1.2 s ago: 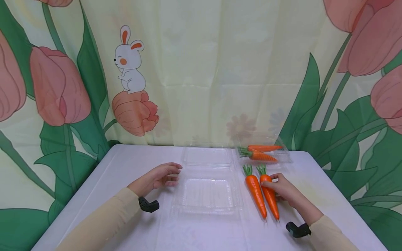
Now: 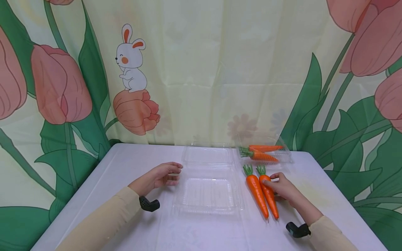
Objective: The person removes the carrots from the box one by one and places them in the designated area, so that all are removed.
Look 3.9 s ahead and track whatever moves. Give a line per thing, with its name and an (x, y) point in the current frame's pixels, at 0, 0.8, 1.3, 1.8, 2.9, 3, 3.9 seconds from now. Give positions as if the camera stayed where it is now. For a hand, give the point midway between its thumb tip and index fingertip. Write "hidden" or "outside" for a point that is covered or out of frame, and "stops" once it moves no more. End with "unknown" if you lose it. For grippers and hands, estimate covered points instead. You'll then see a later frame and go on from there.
empty clear plastic clamshell box: (209, 179) (209, 179) (209, 179) (209, 179) (208, 179) (206, 178) (192, 178)
clear plastic clamshell box with carrots: (264, 152) (264, 152) (264, 152) (264, 152) (264, 152) (264, 152) (254, 151)
orange toy carrot: (262, 156) (262, 156) (262, 156) (262, 156) (262, 156) (262, 156) (253, 156)
orange toy carrot: (262, 149) (262, 149) (262, 149) (262, 149) (262, 149) (262, 149) (253, 148)
left hand: (183, 170) (183, 160) (201, 166) (225, 179) (245, 186) (243, 185) (223, 185)
right hand: (270, 181) (282, 178) (294, 172) (302, 163) (297, 162) (296, 162) (286, 161)

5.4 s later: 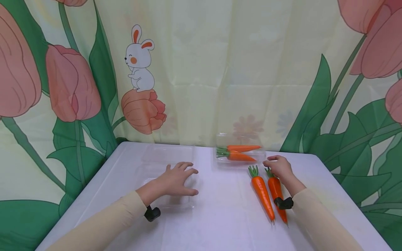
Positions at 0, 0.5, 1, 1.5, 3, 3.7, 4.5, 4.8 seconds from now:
empty clear plastic clamshell box: (166, 177) (159, 177) (151, 177) (148, 176) (143, 174) stops
clear plastic clamshell box with carrots: (240, 152) (234, 152) (227, 152) (223, 152) (221, 154) (218, 159) (215, 168) (214, 171)
orange toy carrot: (237, 156) (232, 157) (225, 157) (221, 157) (219, 159) (217, 165) (215, 177) (213, 179)
orange toy carrot: (239, 149) (234, 148) (227, 148) (223, 149) (222, 151) (219, 156) (217, 166) (216, 168)
left hand: (200, 183) (192, 183) (180, 181) (181, 174) (193, 157) (192, 165) (189, 177) (186, 179)
right hand: (270, 163) (264, 163) (255, 163) (251, 161) (249, 164) (248, 169) (247, 182) (248, 186)

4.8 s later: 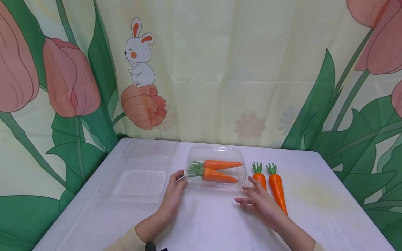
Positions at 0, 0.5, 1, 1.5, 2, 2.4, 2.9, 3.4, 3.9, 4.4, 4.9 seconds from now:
left hand: (187, 176) (190, 175) (192, 177) (192, 177) (192, 180) (185, 167) (188, 161) (190, 161) stops
right hand: (249, 183) (249, 177) (249, 181) (248, 183) (249, 183) (248, 182) (249, 183) (252, 178) (255, 155) (259, 137) (258, 134)

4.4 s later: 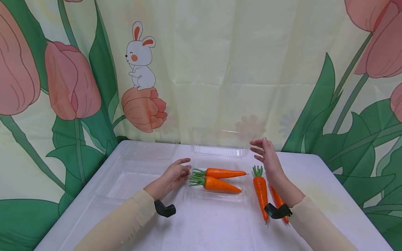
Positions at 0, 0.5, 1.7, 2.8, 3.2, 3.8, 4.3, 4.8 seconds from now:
clear plastic clamshell box with carrots: (219, 171) (218, 170) (219, 177) stops
orange toy carrot: (217, 185) (217, 185) (218, 195) stops
orange toy carrot: (219, 174) (220, 174) (221, 183) stops
left hand: (191, 165) (192, 166) (191, 173) stops
right hand: (260, 140) (259, 137) (253, 148) (242, 153) (227, 169) (215, 193) (216, 196) (216, 198)

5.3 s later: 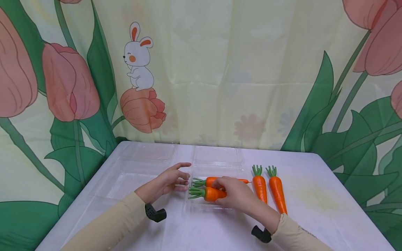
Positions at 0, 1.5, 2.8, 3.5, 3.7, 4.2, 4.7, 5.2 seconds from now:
orange toy carrot: (217, 195) (224, 172) (233, 176) (241, 177) (243, 177) (251, 178) (258, 181) (267, 184)
right hand: (214, 197) (227, 164) (238, 165) (244, 167) (247, 168) (255, 169) (263, 172) (271, 175)

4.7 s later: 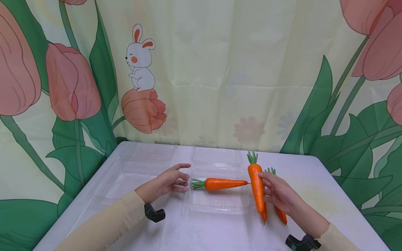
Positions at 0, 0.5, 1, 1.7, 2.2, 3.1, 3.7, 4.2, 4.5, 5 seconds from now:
orange toy carrot: (257, 183) (266, 185) (279, 185) (291, 190) (288, 194) stops
right hand: (262, 174) (270, 177) (285, 177) (298, 184) (295, 188) (291, 182) (277, 178) (256, 177) (245, 176) (227, 180)

